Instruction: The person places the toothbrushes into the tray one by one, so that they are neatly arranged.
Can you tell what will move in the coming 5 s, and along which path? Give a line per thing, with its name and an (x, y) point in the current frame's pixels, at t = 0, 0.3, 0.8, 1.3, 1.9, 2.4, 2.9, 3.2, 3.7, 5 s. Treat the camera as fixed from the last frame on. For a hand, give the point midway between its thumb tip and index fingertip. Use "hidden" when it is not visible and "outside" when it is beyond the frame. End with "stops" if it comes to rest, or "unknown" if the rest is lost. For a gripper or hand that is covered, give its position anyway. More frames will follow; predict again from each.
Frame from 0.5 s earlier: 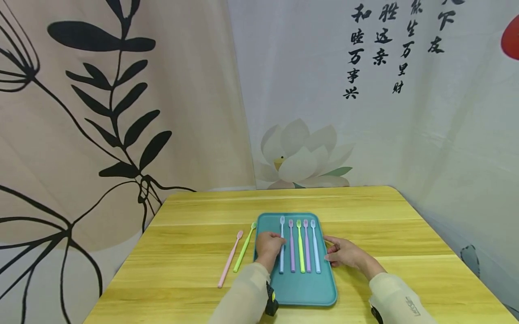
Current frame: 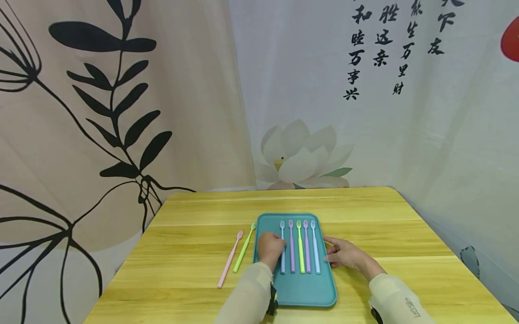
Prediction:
left hand: (279, 243) (278, 242) (276, 236) (268, 228) (257, 223) (244, 223) (233, 229) (230, 235) (227, 245) (227, 256)

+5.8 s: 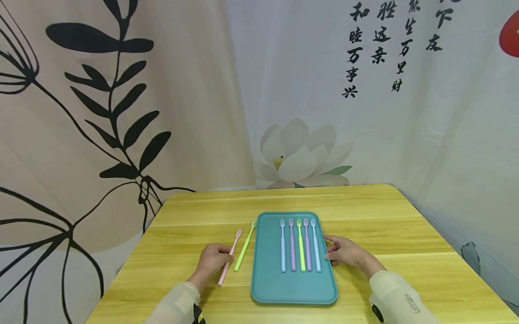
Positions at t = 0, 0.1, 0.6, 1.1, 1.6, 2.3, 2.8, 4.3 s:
pink toothbrush: (230, 257) (229, 257) (226, 256) (228, 256) (229, 256) (232, 245) (241, 240) (269, 242)
left hand: (228, 255) (228, 255) (223, 251) (226, 254) (227, 253) (230, 242) (239, 237) (266, 239)

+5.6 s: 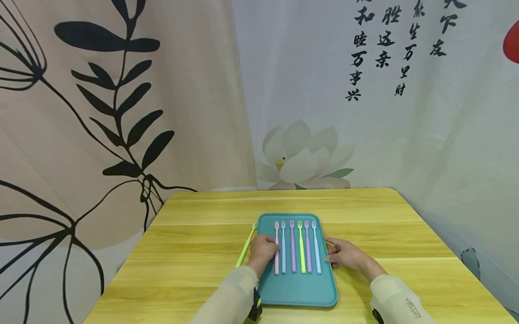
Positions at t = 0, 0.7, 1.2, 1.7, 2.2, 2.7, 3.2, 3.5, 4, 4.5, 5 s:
left hand: (272, 245) (270, 238) (261, 232) (249, 230) (242, 237) (241, 244) (242, 247) (243, 247) (241, 247) (241, 244) (240, 242)

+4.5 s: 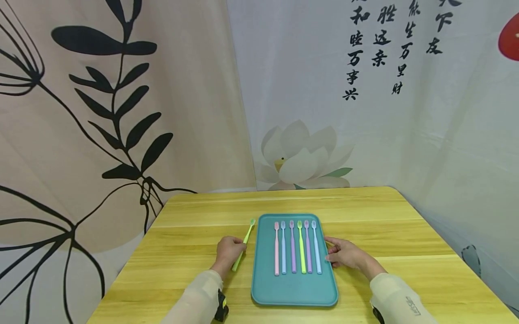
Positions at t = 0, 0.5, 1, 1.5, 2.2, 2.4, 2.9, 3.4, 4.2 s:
lime green toothbrush: (244, 245) (244, 243) (243, 239) (250, 238) (263, 241) (266, 242) (267, 244) (268, 247) hidden
left hand: (240, 245) (240, 243) (240, 238) (247, 237) (260, 240) (262, 241) (264, 243) (264, 246) unknown

